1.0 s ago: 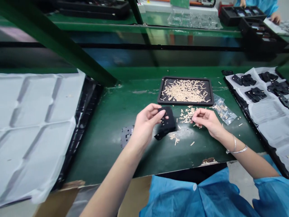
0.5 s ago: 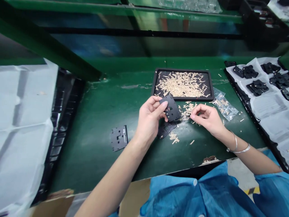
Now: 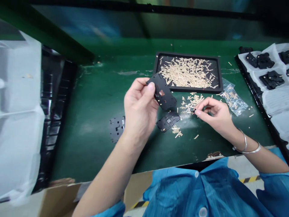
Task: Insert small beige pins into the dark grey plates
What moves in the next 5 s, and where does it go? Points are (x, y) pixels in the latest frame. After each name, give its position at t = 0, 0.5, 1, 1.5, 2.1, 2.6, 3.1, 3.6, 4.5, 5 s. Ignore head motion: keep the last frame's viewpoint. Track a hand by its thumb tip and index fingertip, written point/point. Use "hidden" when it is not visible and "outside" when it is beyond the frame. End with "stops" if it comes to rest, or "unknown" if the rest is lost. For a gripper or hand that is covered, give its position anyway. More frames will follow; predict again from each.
dark grey plastic plate: (162, 92) (182, 106) (182, 106) (182, 106) (182, 105) (181, 106) (181, 106) (181, 106) (181, 105) (183, 107)
left hand: (160, 83)/(154, 85) (181, 99)/(170, 99) (183, 101)/(172, 101) (184, 101)/(172, 101) (182, 101)/(171, 100) (182, 101)/(171, 101) (184, 102)/(171, 100) (184, 102)/(170, 100) (183, 101)/(172, 101) (185, 102)/(173, 102)

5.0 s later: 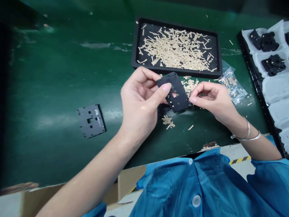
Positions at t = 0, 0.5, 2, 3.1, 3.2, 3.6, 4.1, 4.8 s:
dark grey plastic plate: (174, 92) (173, 92) hidden hidden hidden (181, 90) hidden hidden
left hand: (176, 84)/(160, 85) (177, 86)/(157, 85) (180, 89)/(160, 86) (177, 87)/(157, 84) (177, 87)/(157, 84) (180, 88)/(159, 85) (179, 87)/(160, 85) (178, 89)/(184, 87)
right hand: (188, 99)/(192, 101) (188, 97)/(192, 99) (182, 103)/(192, 102) (182, 103)/(193, 102) (183, 103)/(193, 102) (187, 98)/(194, 100) (187, 102)/(192, 102) (197, 92)/(198, 97)

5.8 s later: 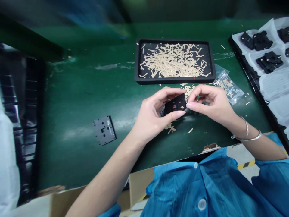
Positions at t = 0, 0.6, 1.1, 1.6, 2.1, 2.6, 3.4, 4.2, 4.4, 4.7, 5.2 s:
dark grey plastic plate: (175, 105) (182, 102) (175, 114) (190, 51) (198, 16) (217, 6) stops
left hand: (188, 114)/(186, 93) (184, 111)/(187, 91) (180, 102)/(191, 98) (183, 109)/(187, 103) (134, 75)/(143, 77) (144, 78)/(148, 80) (185, 104)/(184, 100) (185, 112)/(185, 111) (187, 109)/(187, 103) (186, 99)/(181, 106) (191, 105)/(187, 111)
right hand: (180, 106)/(190, 107) (185, 99)/(186, 95) (182, 108)/(188, 114) (182, 114)/(180, 121) (202, 35)/(204, 18) (171, 125)/(174, 122) (179, 104)/(183, 107) (183, 99)/(186, 102) (185, 98)/(186, 100) (184, 101)/(179, 104) (185, 98)/(183, 101)

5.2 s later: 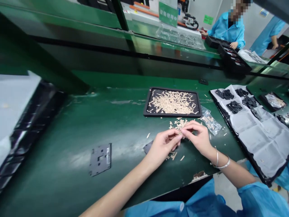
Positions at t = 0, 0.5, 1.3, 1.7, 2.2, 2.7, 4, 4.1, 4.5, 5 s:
small black and amber insert piece: (182, 133) (179, 131) (178, 131) (178, 132) (183, 133) (183, 132) (180, 137) (181, 137) (177, 137) (179, 141)
left hand: (185, 135)/(182, 140) (178, 133)/(179, 140) (179, 132)/(181, 138) (181, 132)/(179, 143) (182, 134)/(182, 142) (183, 134)/(183, 140) (181, 138)/(179, 145) (182, 138)/(179, 145) (178, 137)/(174, 144) (178, 141)/(174, 148)
right hand: (181, 130)/(179, 132) (181, 132)/(177, 133) (190, 123)/(187, 124) (183, 133)/(180, 133) (184, 135)/(183, 134) (185, 134)/(184, 136) (185, 132)/(184, 133) (182, 136)/(181, 138) (193, 123)/(187, 125) (182, 141)/(181, 144)

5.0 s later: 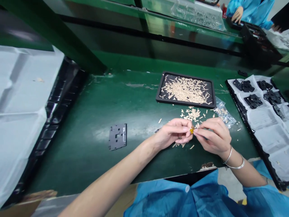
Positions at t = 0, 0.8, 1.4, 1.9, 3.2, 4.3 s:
dark grey plastic plate: (158, 131) (158, 131) (158, 131) (172, 131) (189, 122) (184, 118)
small black and amber insert piece: (192, 130) (194, 126) (199, 121) (199, 120) (204, 117) (193, 123)
left hand: (192, 130)/(186, 136) (198, 130)/(191, 126) (186, 118)/(178, 116) (172, 134)/(167, 133) (189, 119)/(183, 119) (187, 115)/(174, 113)
right hand: (195, 130)/(195, 133) (193, 127)/(196, 128) (198, 122)/(200, 123) (198, 122)/(200, 122) (203, 117)/(206, 118) (195, 124)/(197, 128)

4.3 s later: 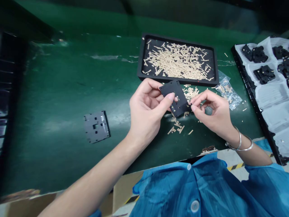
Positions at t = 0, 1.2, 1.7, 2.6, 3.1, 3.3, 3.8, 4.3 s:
right hand: (192, 107)/(195, 111) (187, 108)/(193, 109) (187, 107)/(192, 108) (186, 108)/(193, 108) (186, 107)/(193, 108) (188, 109)/(193, 108) (188, 107)/(194, 108) (183, 108)/(190, 106)

